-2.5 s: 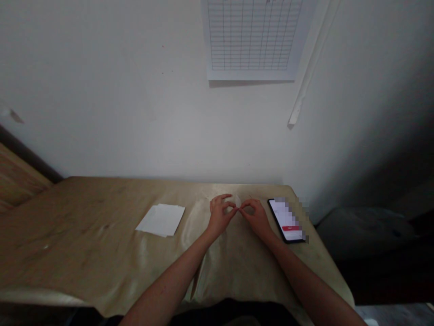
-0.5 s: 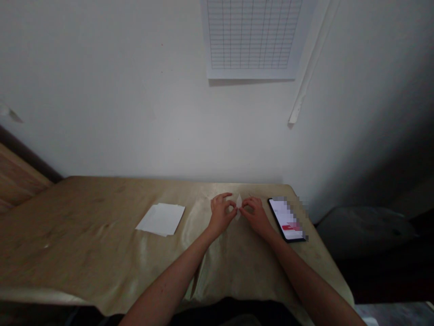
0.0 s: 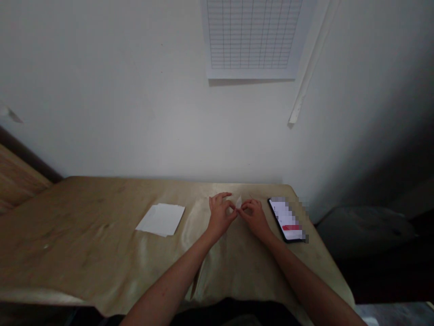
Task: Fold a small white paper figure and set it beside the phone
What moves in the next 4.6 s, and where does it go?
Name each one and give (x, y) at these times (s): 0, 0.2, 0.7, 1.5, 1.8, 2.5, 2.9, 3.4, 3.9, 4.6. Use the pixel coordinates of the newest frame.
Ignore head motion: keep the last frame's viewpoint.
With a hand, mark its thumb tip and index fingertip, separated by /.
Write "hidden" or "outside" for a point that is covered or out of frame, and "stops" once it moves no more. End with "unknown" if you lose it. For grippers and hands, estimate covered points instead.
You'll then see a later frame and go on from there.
right hand: (238, 209)/(240, 212) (238, 209)/(239, 211) (240, 207)/(240, 208) (238, 209)/(240, 212) (239, 210)/(238, 212) (242, 206)/(244, 203) (242, 209)/(240, 211) (243, 207)/(241, 205) (244, 207)/(242, 210) (239, 209)/(241, 212)

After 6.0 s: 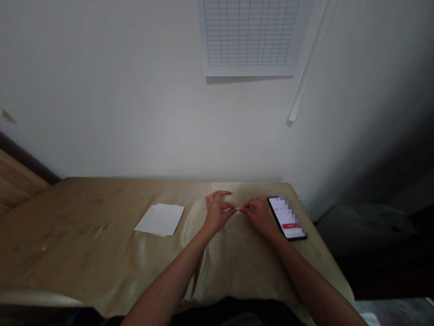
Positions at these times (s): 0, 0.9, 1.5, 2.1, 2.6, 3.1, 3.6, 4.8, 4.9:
small folded white paper figure: (238, 209) (239, 208) (238, 210) (237, 211) (238, 210) (238, 209) (239, 208) (244, 202) (244, 201)
right hand: (242, 207)/(244, 210) (248, 205)/(246, 209) (241, 208)/(240, 211) (240, 209)/(240, 210) (239, 209)/(241, 212) (244, 206)/(243, 210) (247, 206)/(245, 209) (247, 204)/(244, 199) (246, 204)/(243, 203)

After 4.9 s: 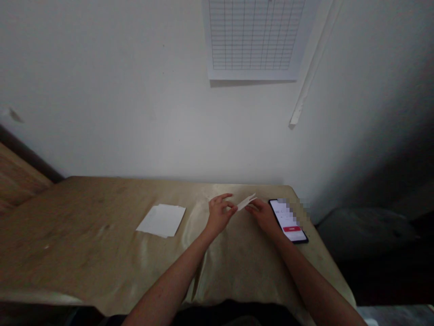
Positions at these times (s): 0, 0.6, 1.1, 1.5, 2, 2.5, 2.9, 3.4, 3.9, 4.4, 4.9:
small folded white paper figure: (245, 203) (243, 204) (240, 207) (239, 207) (240, 207) (240, 206) (239, 208) (239, 209) (239, 211) stops
right hand: (247, 206)/(244, 205) (245, 207)/(243, 209) (243, 210)/(243, 212) (240, 210)/(240, 212) (241, 208)/(242, 212) (245, 206)/(247, 200) (244, 208)/(241, 210) (244, 209)/(240, 206) (243, 209)/(242, 212) stops

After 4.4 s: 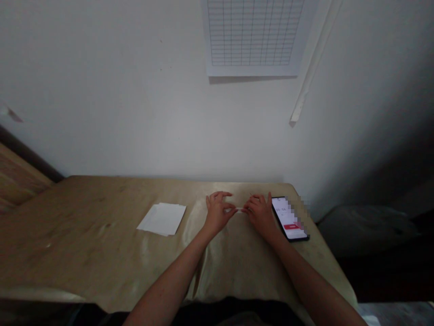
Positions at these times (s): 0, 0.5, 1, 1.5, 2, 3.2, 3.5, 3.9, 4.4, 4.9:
right hand: (245, 207)/(244, 210) (241, 210)/(241, 211) (244, 209)/(242, 211) (243, 210)/(242, 213) (245, 210)/(242, 213) (246, 206)/(246, 211) (246, 204)/(248, 211) (247, 204)/(248, 199) (246, 204)/(247, 204) (243, 206)/(244, 206)

